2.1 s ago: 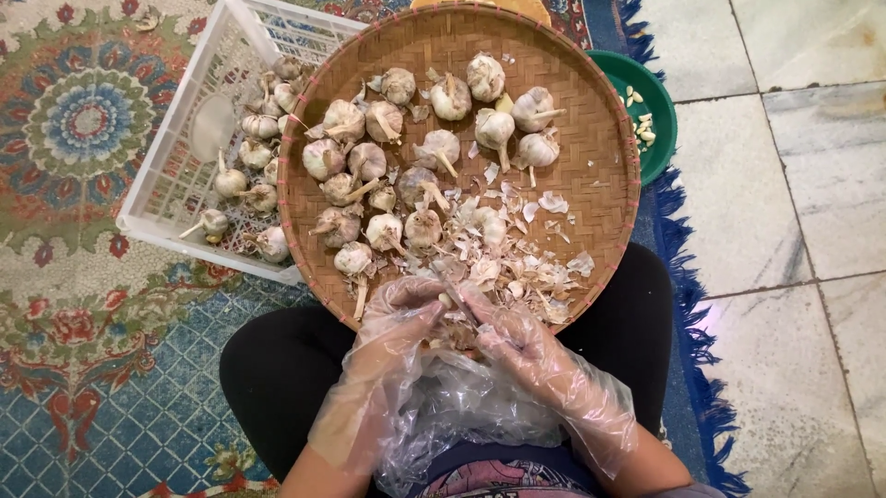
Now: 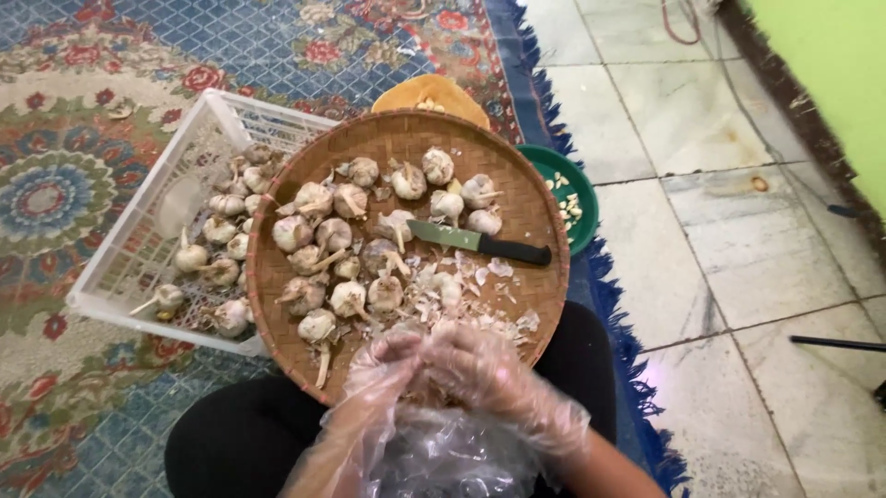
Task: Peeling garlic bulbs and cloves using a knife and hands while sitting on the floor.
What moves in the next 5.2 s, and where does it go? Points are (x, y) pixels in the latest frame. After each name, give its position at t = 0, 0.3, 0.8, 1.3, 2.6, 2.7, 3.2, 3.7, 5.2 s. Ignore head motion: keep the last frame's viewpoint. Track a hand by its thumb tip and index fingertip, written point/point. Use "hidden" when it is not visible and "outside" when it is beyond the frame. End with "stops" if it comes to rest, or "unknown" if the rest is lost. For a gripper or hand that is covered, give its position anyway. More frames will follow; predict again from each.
clear plastic bag: (450, 454) (450, 454) (450, 454) (450, 454) (450, 454) (450, 454) (450, 454) (450, 454) (413, 447)
pile of garlic skins: (464, 302) (464, 302) (464, 302) (464, 302) (387, 373) (382, 375) (440, 326) (442, 351) (478, 336)
partly opened garlic bulb: (446, 288) (446, 288) (446, 288) (450, 286) (513, 231) stops
left hand: (420, 363)/(417, 341) (437, 373)/(437, 345) (453, 461)/(460, 452) (449, 448)/(465, 439) (367, 331)/(369, 317) (369, 335)/(371, 321) (381, 336)/(386, 322) (409, 371)/(409, 359) (409, 457)/(403, 463)
right hand: (427, 364)/(418, 362) (467, 342)/(469, 341) (569, 209)/(574, 195) (451, 312)/(448, 277) (413, 400)/(385, 329) (406, 402)/(371, 351) (475, 308)/(461, 291) (458, 379)/(452, 302) (485, 293)/(468, 257)

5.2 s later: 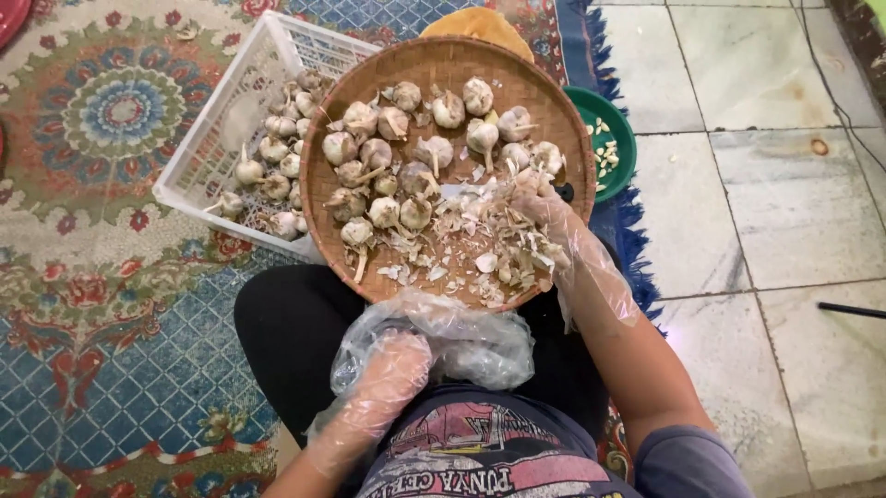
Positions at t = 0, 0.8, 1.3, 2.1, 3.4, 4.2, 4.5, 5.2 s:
clear plastic bag: (436, 346) (447, 365) (451, 376) (459, 379) (462, 375) (456, 367) stops
pile of garlic skins: (509, 238) (428, 345) (451, 357) (479, 356) stops
left hand: (431, 354)/(425, 362) (436, 449)/(443, 432) (434, 479)/(444, 467) (433, 327)/(432, 331) (419, 368)/(422, 357) (218, 247)/(234, 231) (227, 248)/(239, 233) (226, 252)/(238, 234)
right hand: (519, 205)/(506, 173) (435, 368)/(414, 349) (472, 405)/(446, 345) (525, 299)/(500, 285) (541, 202)/(547, 202) (478, 186)/(479, 175) (463, 182)/(452, 189) (434, 234)/(424, 225)

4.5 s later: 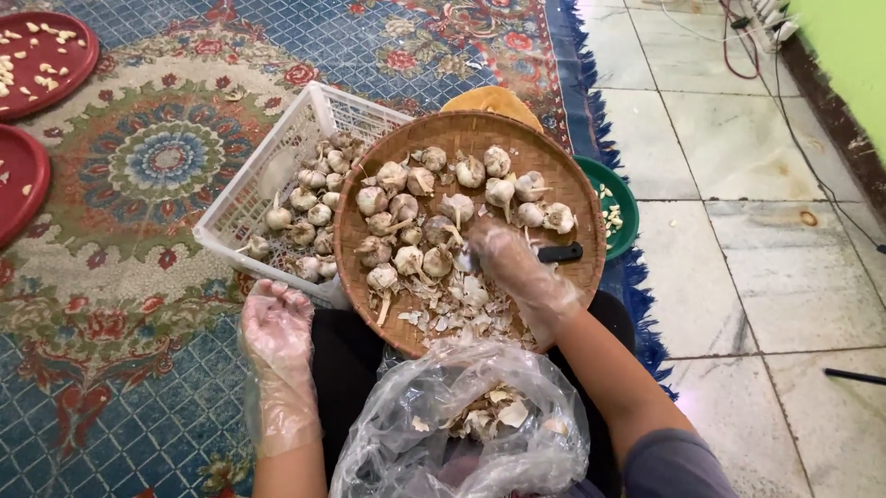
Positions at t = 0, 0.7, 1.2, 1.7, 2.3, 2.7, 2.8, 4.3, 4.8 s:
black-handled knife: (537, 253) (537, 253) (537, 253) (537, 253) (529, 238) (512, 287) (511, 286) (588, 265) (535, 249)
right hand: (474, 240)/(464, 246) (448, 287)/(438, 278) (406, 328)/(399, 301) (474, 263)/(465, 247) (486, 231)/(484, 222) (515, 292)/(508, 270) (518, 293)/(510, 273) (565, 248)/(593, 282) (547, 268)/(536, 261)

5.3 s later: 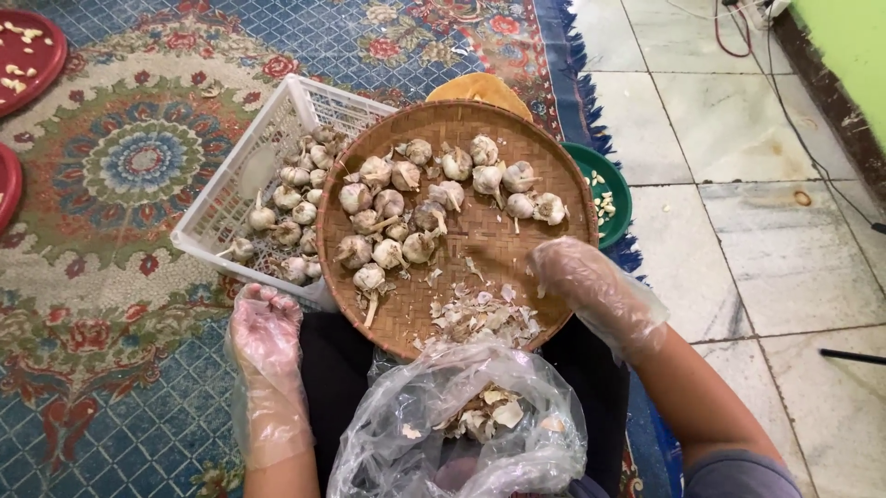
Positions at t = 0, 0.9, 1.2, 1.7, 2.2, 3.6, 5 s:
black-handled knife: (532, 266) (518, 241) (509, 230) (506, 239) stops
pile of garlic skins: (483, 414) (483, 414) (483, 414) (483, 414) (483, 414) (455, 406) (466, 408)
left hand: (242, 305)/(252, 287) (241, 303)/(251, 287) (240, 304)/(250, 288) (241, 303)/(251, 287) (240, 305)/(251, 288) (332, 286)/(327, 258) (343, 281)/(331, 263)
right hand: (543, 267)/(532, 277) (525, 260)/(522, 260) (512, 236)/(507, 230) (526, 346)/(489, 272) (428, 337)/(388, 342) (460, 412)/(433, 417) (457, 318)/(437, 282)

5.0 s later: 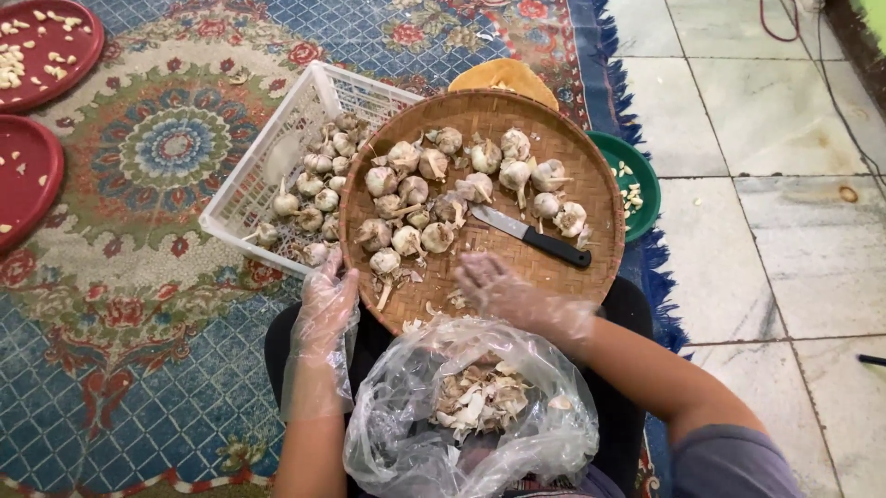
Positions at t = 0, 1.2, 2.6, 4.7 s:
right hand: (474, 307)/(454, 271) (409, 330)/(382, 299) (447, 326)/(423, 316) (496, 340)/(469, 323)

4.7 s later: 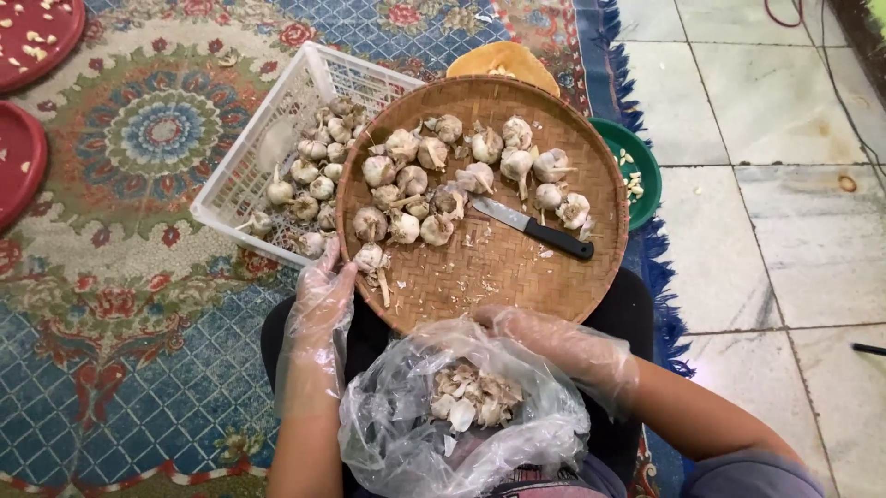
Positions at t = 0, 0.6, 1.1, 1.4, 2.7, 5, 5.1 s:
black-handled knife: (530, 227) (530, 227) (533, 232) (533, 238) (533, 236) (525, 243) (512, 256)
round woven bamboo tray: (482, 210) (484, 219) (480, 233) stops
large white garlic bulb: (516, 133) (516, 133) (516, 133) (516, 133) (468, 120) (424, 234) (441, 236)
white garlic bulb with stem: (515, 165) (515, 165) (515, 165) (515, 165) (527, 290) (523, 158) (523, 158)
left hand: (359, 265)/(344, 240) (362, 265)/(347, 237) (360, 261)/(349, 235) (462, 200)/(464, 181) (475, 141)/(474, 103) (430, 263)/(414, 214) (444, 266)/(435, 213)
right hand: (497, 337)/(469, 319) (513, 320)/(512, 337) (542, 264)/(536, 244) (540, 239)/(542, 253) (530, 264)/(525, 250) (551, 260)/(533, 237) (513, 267)/(494, 249)

